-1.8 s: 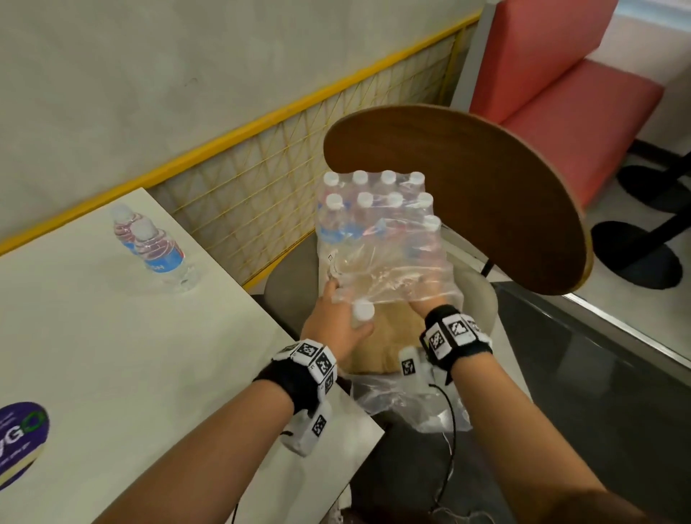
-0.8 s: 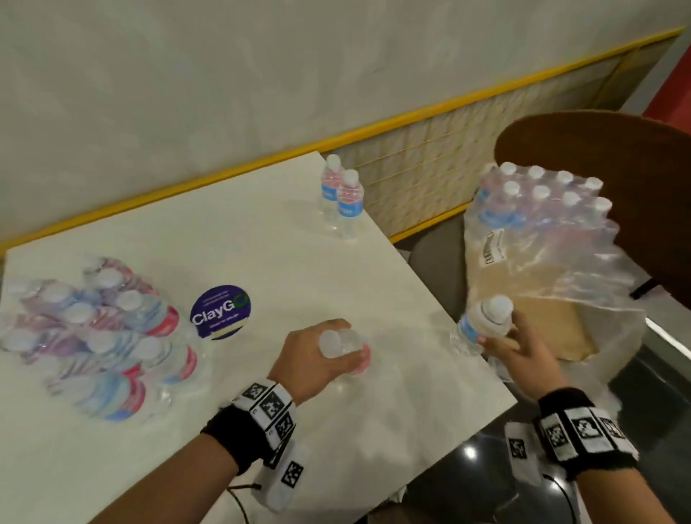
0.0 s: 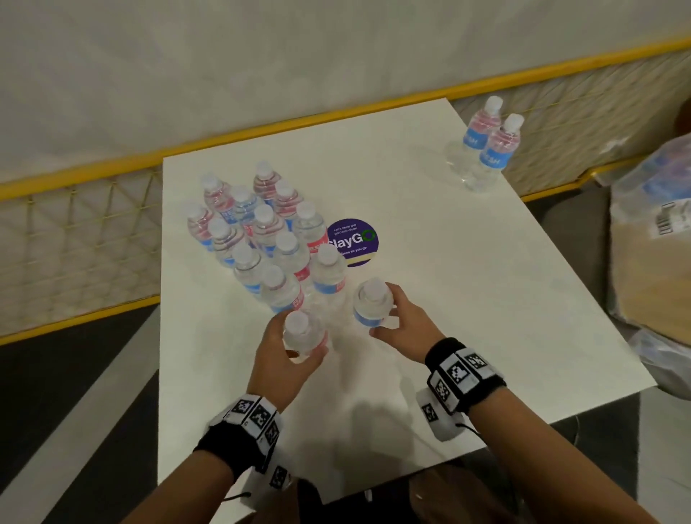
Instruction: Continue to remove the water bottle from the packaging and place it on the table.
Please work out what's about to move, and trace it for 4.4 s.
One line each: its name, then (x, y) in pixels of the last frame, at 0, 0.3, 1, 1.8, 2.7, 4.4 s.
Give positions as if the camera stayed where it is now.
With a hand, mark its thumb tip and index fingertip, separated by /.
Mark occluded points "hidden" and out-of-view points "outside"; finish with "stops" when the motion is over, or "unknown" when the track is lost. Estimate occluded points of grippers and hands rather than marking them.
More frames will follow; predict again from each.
small water bottle: (304, 333) (280, 328) (215, 277) (203, 268) hidden hidden
small water bottle: (371, 305) (337, 308) (314, 303) (286, 290) hidden hidden
small water bottle: outside outside outside outside outside (629, 277)
clear plastic bottle packaging: (655, 232) (655, 232) (655, 232) (655, 232) outside outside
left hand: (326, 346)/(302, 313) (300, 346)/(266, 314) (232, 302)/(210, 278) (348, 320)/(342, 318) outside (687, 291)/(678, 258)
right hand: (369, 330)/(374, 287) (332, 341)/(356, 283) (309, 327)/(338, 276) (448, 316)/(463, 290) outside outside

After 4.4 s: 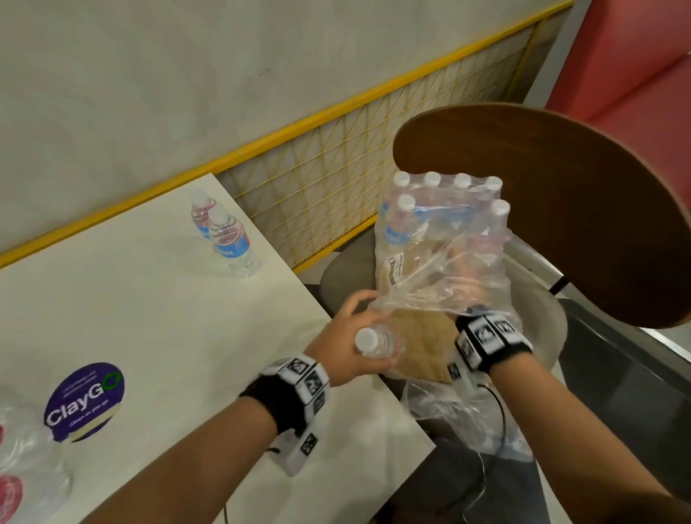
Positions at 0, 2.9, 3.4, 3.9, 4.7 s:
small water bottle: (377, 342) (296, 345) stops
small water bottle: (493, 229) (328, 387) (324, 380) (324, 383) (318, 385)
small water bottle: (401, 223) (401, 223) (401, 223) (442, 296) (295, 452)
left hand: (396, 366)/(392, 323) (334, 379)/(332, 337) (345, 383)/(343, 364) (348, 398)/(342, 366) (326, 376)/(327, 337)
right hand: (435, 289)/(432, 279) (339, 418)/(340, 373) unknown

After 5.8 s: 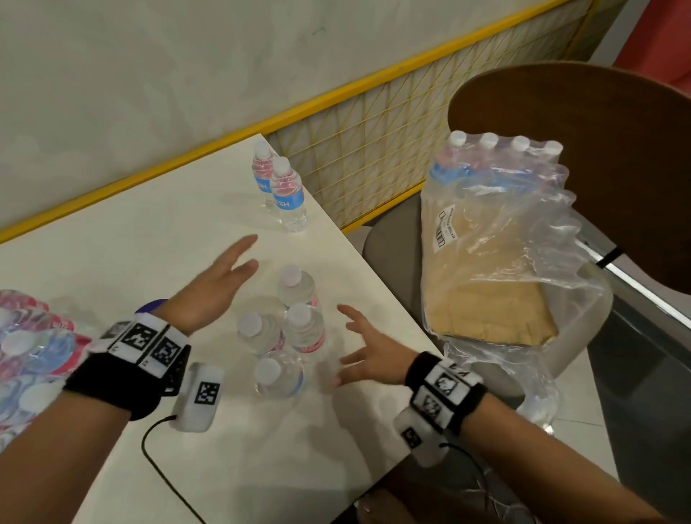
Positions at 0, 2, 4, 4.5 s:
small water bottle: (483, 159) (469, 267) hidden hidden
small water bottle: (514, 163) (514, 163) hidden (444, 289)
clear plastic bottle packaging: (499, 238) (498, 224) (506, 211) (502, 214)
left hand: (258, 257)/(261, 230) (438, 261)/(457, 233) (473, 254)/(487, 232) (479, 273)/(465, 254)
right hand: (333, 382)/(336, 308) (467, 270)/(470, 261) (477, 246)/(476, 244) (488, 241)/(484, 244)

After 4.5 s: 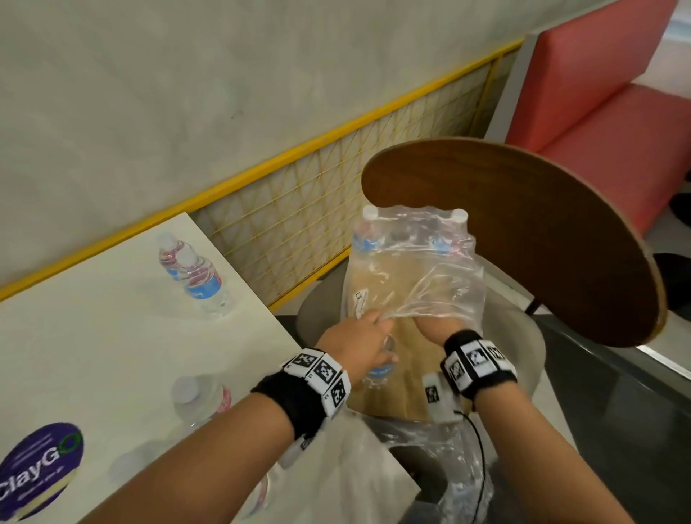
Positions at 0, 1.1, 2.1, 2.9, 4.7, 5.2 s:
small water bottle: (379, 362) (375, 356) (342, 399) (276, 408) hidden hidden
small water bottle: (456, 234) (431, 309) (268, 451) stops
small water bottle: (367, 232) (367, 232) (367, 232) (367, 232) hidden (377, 319)
clear plastic bottle packaging: (416, 286) (413, 284) (399, 324) (399, 324) (411, 263) (409, 285)
left hand: (397, 355)/(384, 332) (388, 333)/(375, 317) (357, 379)/(337, 353) (308, 375)/(297, 350) (338, 327)/(347, 315) (364, 331)/(367, 291)
right hand: (410, 311)/(410, 312) (417, 322)/(430, 308) (288, 498)/(297, 423) (287, 477)/(298, 424) unknown

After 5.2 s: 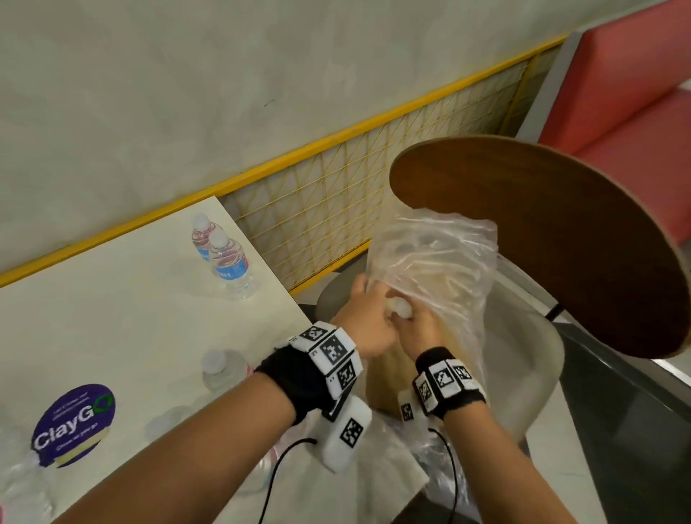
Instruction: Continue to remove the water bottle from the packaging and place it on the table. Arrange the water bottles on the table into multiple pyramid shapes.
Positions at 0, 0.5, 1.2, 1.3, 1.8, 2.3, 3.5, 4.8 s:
small water bottle: (171, 426) (171, 426) (171, 426) (171, 426) (175, 441) (175, 436) stops
small water bottle: (199, 486) (199, 486) (199, 486) (199, 486) (199, 486) (199, 486) outside outside
small water bottle: (250, 470) (250, 470) (250, 470) (250, 470) (227, 474) (228, 462) stops
small water bottle: (288, 426) (288, 426) (288, 426) (288, 426) (269, 419) (263, 417) stops
small water bottle: (397, 311) (451, 375) (311, 472) (313, 470) (273, 477) (277, 470) (262, 481) (262, 481)
clear plastic bottle packaging: (432, 281) (445, 277) (450, 284) stops
left hand: (387, 321)/(391, 282) (415, 334)/(436, 305) (195, 370)/(207, 343) (163, 415)/(180, 360) outside/(162, 402) outside/(149, 482) outside/(91, 516) outside
right hand: (389, 308)/(388, 304) (440, 394)/(438, 371) (302, 502)/(305, 425) outside/(322, 414) outside/(269, 401) (261, 521)/(284, 443) outside/(97, 510) outside/(7, 486)

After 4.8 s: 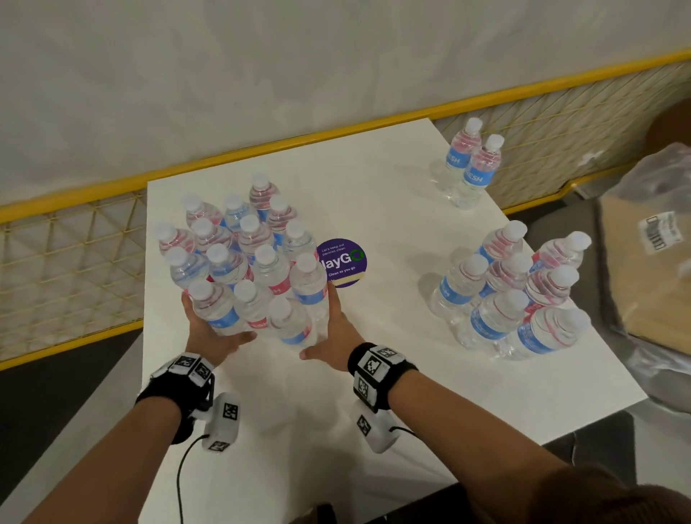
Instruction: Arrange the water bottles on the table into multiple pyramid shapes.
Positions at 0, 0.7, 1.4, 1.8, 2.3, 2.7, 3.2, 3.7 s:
small water bottle: (461, 283) (461, 283) (416, 288) (338, 316) (322, 321) (322, 321) (288, 320) (270, 316)
small water bottle: (292, 322) (273, 324) (273, 324) (273, 324) (273, 324) (273, 324) (248, 335) (234, 336)
small water bottle: (494, 317) (494, 317) (453, 315) (382, 314) (353, 293) (353, 293) (328, 303) (322, 309)
small water bottle: (548, 331) (548, 331) (487, 339) (414, 311) (389, 307) (359, 320) (322, 341) (307, 347)
left hand: (257, 330)/(211, 304) (393, 332)/(380, 322) (423, 299)/(413, 262) (363, 324)/(334, 297) (329, 375)/(308, 338) (299, 367)/(283, 382) (279, 351)/(246, 351) (302, 373)/(291, 375)
right hand: (296, 352)/(329, 280) (509, 381)/(514, 369) (456, 365)/(459, 320) (384, 336)/(398, 307) (371, 345)/(380, 300) (362, 358)/(363, 287) (321, 379)/(339, 289) (397, 351)/(395, 326)

